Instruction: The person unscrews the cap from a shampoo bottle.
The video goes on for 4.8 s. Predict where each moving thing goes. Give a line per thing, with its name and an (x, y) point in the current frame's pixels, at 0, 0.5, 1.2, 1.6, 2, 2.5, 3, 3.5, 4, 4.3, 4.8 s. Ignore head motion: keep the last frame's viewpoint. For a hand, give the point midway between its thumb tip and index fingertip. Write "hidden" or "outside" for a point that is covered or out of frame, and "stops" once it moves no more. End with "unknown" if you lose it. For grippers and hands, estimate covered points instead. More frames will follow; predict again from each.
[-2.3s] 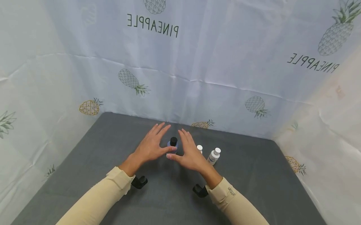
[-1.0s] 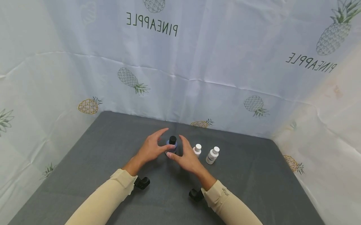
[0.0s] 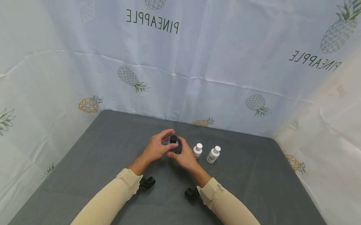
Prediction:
blue shampoo bottle with black cap: (173, 145) (173, 145) (174, 145) (174, 145) (174, 144) (175, 143) (177, 143) stops
left hand: (175, 139) (176, 137) (176, 139) (176, 139) (177, 139) (178, 137) (181, 135) (181, 133) stops

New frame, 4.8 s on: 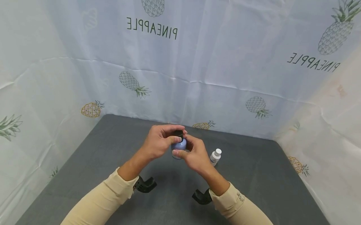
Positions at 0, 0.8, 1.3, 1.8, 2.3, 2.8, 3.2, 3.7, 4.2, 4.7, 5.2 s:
left hand: (182, 135) (182, 133) (179, 133) (176, 138) stops

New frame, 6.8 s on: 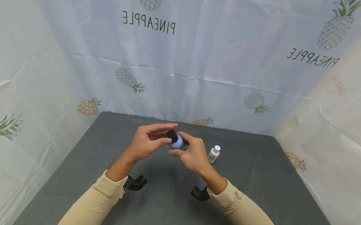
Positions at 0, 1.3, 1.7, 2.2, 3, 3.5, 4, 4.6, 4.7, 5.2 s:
left hand: (172, 136) (174, 137) (174, 141) (175, 142) (173, 143) (174, 143) (173, 145) (173, 147) (174, 146) (169, 146)

